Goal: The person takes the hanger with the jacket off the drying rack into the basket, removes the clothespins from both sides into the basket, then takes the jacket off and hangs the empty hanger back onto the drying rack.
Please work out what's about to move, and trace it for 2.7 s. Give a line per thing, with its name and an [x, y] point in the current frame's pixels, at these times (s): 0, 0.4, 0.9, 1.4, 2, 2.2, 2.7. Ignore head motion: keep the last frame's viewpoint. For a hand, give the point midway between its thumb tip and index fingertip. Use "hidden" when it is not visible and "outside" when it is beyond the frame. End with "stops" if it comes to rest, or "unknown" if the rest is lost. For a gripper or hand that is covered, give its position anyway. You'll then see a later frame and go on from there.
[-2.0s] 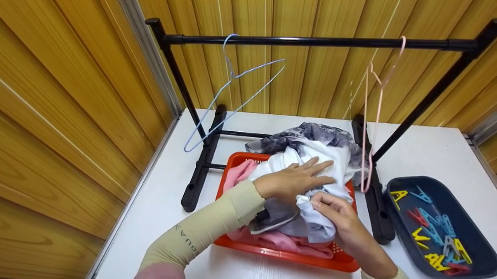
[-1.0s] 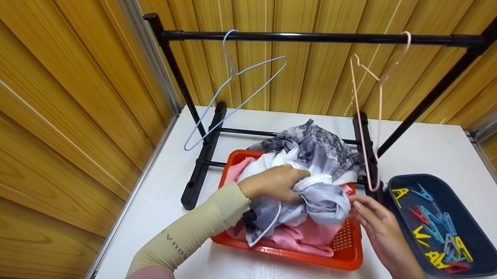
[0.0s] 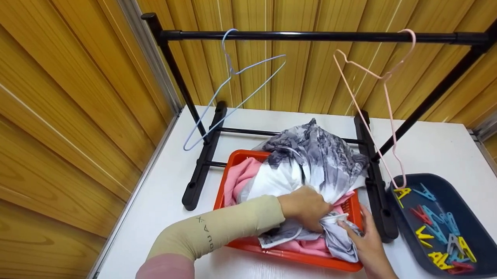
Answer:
left hand: [326, 225] [341, 186] [340, 147] [328, 160] [317, 153] [322, 164] unknown

